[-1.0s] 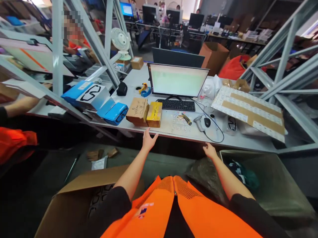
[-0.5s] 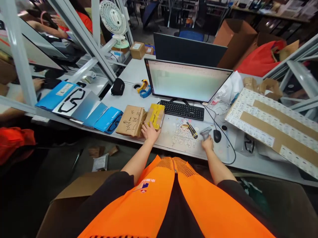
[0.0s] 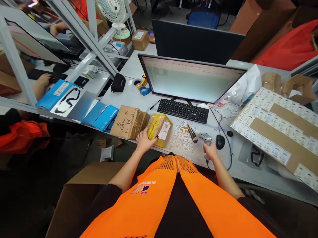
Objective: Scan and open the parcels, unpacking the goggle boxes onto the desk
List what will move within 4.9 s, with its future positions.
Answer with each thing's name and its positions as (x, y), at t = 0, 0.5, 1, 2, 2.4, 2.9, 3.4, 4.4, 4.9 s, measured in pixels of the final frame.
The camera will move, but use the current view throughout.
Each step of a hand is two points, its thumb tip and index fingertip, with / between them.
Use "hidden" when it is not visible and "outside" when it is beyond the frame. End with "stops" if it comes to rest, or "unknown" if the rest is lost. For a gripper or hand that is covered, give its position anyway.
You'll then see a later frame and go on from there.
yellow-taped cardboard parcel: (159, 129) (164, 135) (160, 134) (160, 134) (166, 138) (165, 139) (165, 140) (168, 136) (168, 137)
grey handheld barcode scanner: (205, 139) (196, 139) (202, 140) stops
yellow and black utility knife: (192, 134) (192, 134) (192, 134) (191, 136) (187, 140) (184, 138) (183, 145) (162, 138) (198, 132)
left hand: (155, 138)/(148, 128) (158, 144)/(154, 132) (152, 148)/(152, 135) (151, 148)/(152, 134) (150, 146)/(161, 130) (152, 146)/(160, 130) (152, 145)/(160, 131) (160, 150)/(155, 131) (160, 140)/(161, 129)
right hand: (203, 144)/(203, 145) (192, 143)/(193, 143) (197, 140)/(204, 136) (186, 128)/(192, 124) (184, 132)/(181, 133) (181, 139)/(181, 132) (181, 146)/(181, 138) (162, 143)/(162, 141) (198, 135)/(198, 133)

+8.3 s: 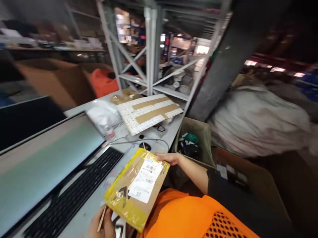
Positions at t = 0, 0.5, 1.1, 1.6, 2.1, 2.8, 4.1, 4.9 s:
yellow-taped cardboard parcel: (138, 187) outside hidden hidden hidden hidden hidden hidden
brown taped parcel with handwriting: outside outside outside outside outside outside outside (97, 230)
grey handheld barcode scanner: (141, 163) (141, 163) (139, 165) (136, 166) (136, 170) (136, 164) (136, 165) (124, 183)
small silver and blue goggle box: (119, 227) (117, 226) (115, 225) (124, 232) outside hidden hidden hidden
right hand: (154, 158)/(148, 160) (305, 87)/(300, 86) (144, 171)/(141, 164) (136, 173)/(138, 171) (137, 178)/(143, 172) (133, 172)/(136, 159) (140, 172)/(140, 159) (131, 187)/(130, 186)

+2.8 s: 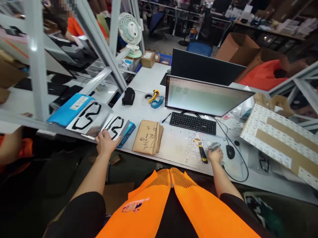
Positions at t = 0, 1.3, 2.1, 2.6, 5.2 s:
brown taped parcel with handwriting: (147, 137) (158, 134) (181, 143) (175, 143) (172, 141)
grey handheld barcode scanner: (215, 148) (215, 148) (222, 150) (214, 149) hidden
left hand: (120, 136)/(105, 129) (153, 143)/(153, 137) (173, 145)/(179, 146) (169, 145)/(172, 147) unknown
right hand: (210, 149)/(219, 147) (211, 155)/(219, 149) (220, 159)/(214, 156) (210, 155)/(210, 155) (203, 133)/(202, 131)

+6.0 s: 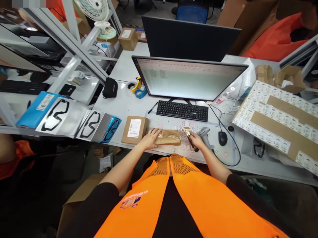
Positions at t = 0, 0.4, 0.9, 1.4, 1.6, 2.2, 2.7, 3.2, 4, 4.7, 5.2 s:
brown taped parcel with handwriting: (166, 138) (168, 137) (168, 138) (158, 131) (161, 132) (165, 140) stops
yellow and black utility knife: (192, 141) (185, 136) (180, 140) (192, 142) (192, 144) (183, 141) (181, 146) (152, 144) (187, 138) (163, 137) (165, 139)
left hand: (158, 147)/(162, 130) (159, 146)/(161, 128) (160, 146)/(162, 129) (163, 143)/(154, 135) (167, 149)/(167, 142) (164, 145)/(158, 129) (162, 149)/(159, 132) (155, 150)/(153, 132) (156, 148)/(155, 135) (155, 136)/(157, 135) (155, 134)/(156, 137)
right hand: (190, 136)/(187, 137) (184, 135)/(184, 137) (183, 140)/(184, 142) (189, 137)/(189, 139) (189, 138)/(187, 139) (180, 139)/(178, 136) (180, 148)/(177, 144) (160, 143)/(163, 141) (189, 135)/(194, 140) (165, 136)/(170, 136) (166, 140)/(173, 137)

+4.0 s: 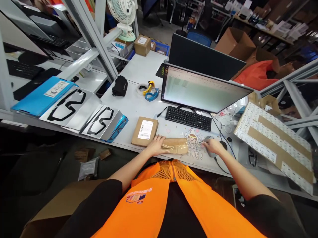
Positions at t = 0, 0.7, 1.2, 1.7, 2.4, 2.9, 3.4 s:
yellow and black utility knife: (204, 143) (182, 141) (183, 142) (195, 144) (201, 149) (201, 149) hidden
left hand: (168, 152)/(167, 139) (167, 139)/(168, 139) (167, 138)/(167, 141) (171, 150)/(175, 141) (172, 140)/(173, 139) (171, 136)/(175, 133) (168, 150)/(171, 152)
right hand: (201, 141)/(205, 146) (178, 140)/(182, 141) (180, 144)/(185, 142) (196, 144)/(196, 143) (185, 149)/(189, 137) (183, 164)/(184, 163) (185, 150)/(180, 152)

